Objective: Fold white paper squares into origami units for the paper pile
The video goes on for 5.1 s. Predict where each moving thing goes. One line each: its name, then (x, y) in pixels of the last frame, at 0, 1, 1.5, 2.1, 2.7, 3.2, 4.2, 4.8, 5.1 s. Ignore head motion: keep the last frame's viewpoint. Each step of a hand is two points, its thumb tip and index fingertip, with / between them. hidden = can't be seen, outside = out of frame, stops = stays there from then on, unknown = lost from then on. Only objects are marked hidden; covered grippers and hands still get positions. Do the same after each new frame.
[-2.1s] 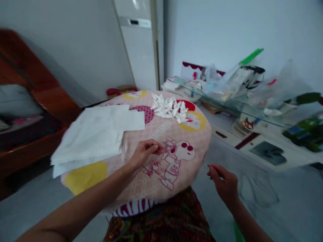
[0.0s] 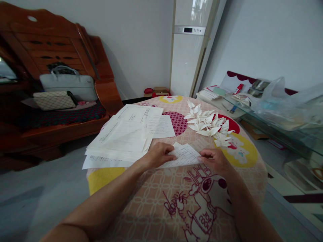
white paper square with printed text: (182, 155) (183, 155) (182, 154) (183, 154) (186, 155) (188, 151) (187, 154) (180, 156) (179, 157)
left hand: (176, 160)/(169, 162) (171, 153)/(173, 148) (172, 152)/(172, 146) (172, 152)/(171, 146) (179, 156)/(186, 153) (182, 163)/(188, 154) (182, 164)/(187, 153) (162, 163)/(175, 149) (160, 149)/(170, 143)
right hand: (198, 160)/(200, 164) (195, 154)/(197, 158) (195, 153)/(196, 156) (195, 152)/(196, 155) (195, 152)/(197, 155) (188, 161)/(186, 162) (192, 161)/(191, 162) (188, 164)/(189, 164) (189, 164)/(190, 163)

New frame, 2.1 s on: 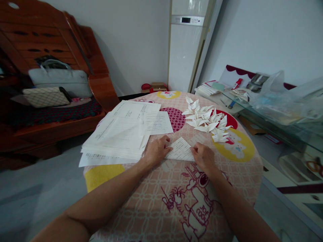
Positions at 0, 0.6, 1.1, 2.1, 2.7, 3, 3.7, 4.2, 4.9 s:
white paper square with printed text: (180, 150) (183, 151) (184, 146) (183, 148) (177, 150) (176, 151) (188, 152) (188, 155) (185, 165)
left hand: (170, 148)/(169, 142) (177, 152)/(184, 149) (180, 159)/(186, 150) (180, 160)/(185, 149) (160, 159)/(172, 145) (158, 146)/(168, 139) (178, 155)/(185, 148) (163, 161)/(181, 140) (171, 169)/(184, 168)
right hand: (193, 148)/(194, 151) (193, 148)/(195, 151) (186, 156)/(183, 158) (189, 157)/(189, 158) (186, 160)/(187, 160) (187, 160)/(188, 159) (196, 149)/(196, 142) (208, 148)/(208, 146) (205, 172)/(193, 169)

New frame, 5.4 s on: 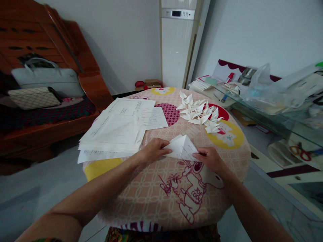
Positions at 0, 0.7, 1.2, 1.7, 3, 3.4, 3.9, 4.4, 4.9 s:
left hand: (171, 152)/(169, 154) (168, 147)/(174, 142) (167, 145)/(173, 141) (167, 146)/(173, 141) (177, 155)/(183, 150) (177, 154)/(184, 147) (177, 155)/(182, 145) (152, 152)/(164, 144) (175, 154)/(175, 136)
right hand: (194, 155)/(197, 161) (193, 150)/(188, 145) (193, 150)/(188, 146) (193, 149)/(188, 145) (184, 154)/(182, 155) (207, 159)/(205, 161) (186, 156)/(186, 156) (186, 156)/(187, 156) (193, 147)/(193, 143)

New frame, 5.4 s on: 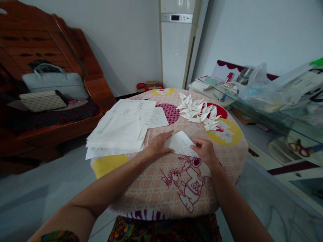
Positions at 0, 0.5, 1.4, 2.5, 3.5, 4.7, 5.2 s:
left hand: (173, 152)/(173, 131) (169, 138)/(167, 129) (183, 179)/(186, 153) (167, 145)/(165, 132) (167, 144)/(163, 131) (170, 148)/(180, 145) (174, 155)/(184, 152)
right hand: (192, 146)/(192, 146) (194, 143)/(194, 136) (204, 161)/(191, 156) (194, 144)/(194, 135) (194, 143)/(192, 141) stops

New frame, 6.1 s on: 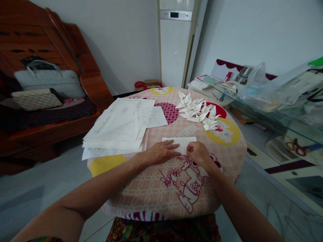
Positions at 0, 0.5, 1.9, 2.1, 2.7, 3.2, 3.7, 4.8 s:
white paper square with printed text: (181, 145) (180, 146) (182, 153) (179, 155) (180, 146) (178, 149) (178, 149) (181, 149)
left hand: (171, 157)/(180, 156) (156, 158)/(165, 157) (167, 152)/(171, 151) (162, 162)/(168, 161) (164, 147)/(165, 141) (164, 148)/(166, 143) (164, 146)/(165, 143) (166, 155)/(180, 155)
right hand: (190, 152)/(187, 153) (202, 152)/(201, 154) (200, 144)/(201, 146) (198, 155)/(195, 155) (194, 152)/(192, 143) (193, 151)/(190, 147) (193, 151)/(190, 149) (195, 151)/(193, 147)

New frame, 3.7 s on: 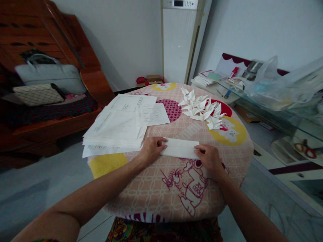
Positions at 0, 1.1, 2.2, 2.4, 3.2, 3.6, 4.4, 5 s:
white paper square with printed text: (180, 149) (183, 148) (181, 149) (181, 149) (177, 147) (174, 136) (177, 140) (175, 139)
left hand: (166, 145)/(167, 142) (168, 154)/(182, 155) (159, 156)/(171, 158) (154, 157)/(166, 158) (171, 142)/(174, 138) (168, 131)/(166, 130) (168, 134)/(169, 127) (174, 138)/(174, 130)
right hand: (196, 151)/(193, 148) (198, 150)/(196, 147) (198, 159)/(197, 160) (202, 160)/(201, 161) (195, 142)/(195, 138) (191, 134)/(189, 131) (190, 139)/(189, 134) (186, 141)/(183, 135)

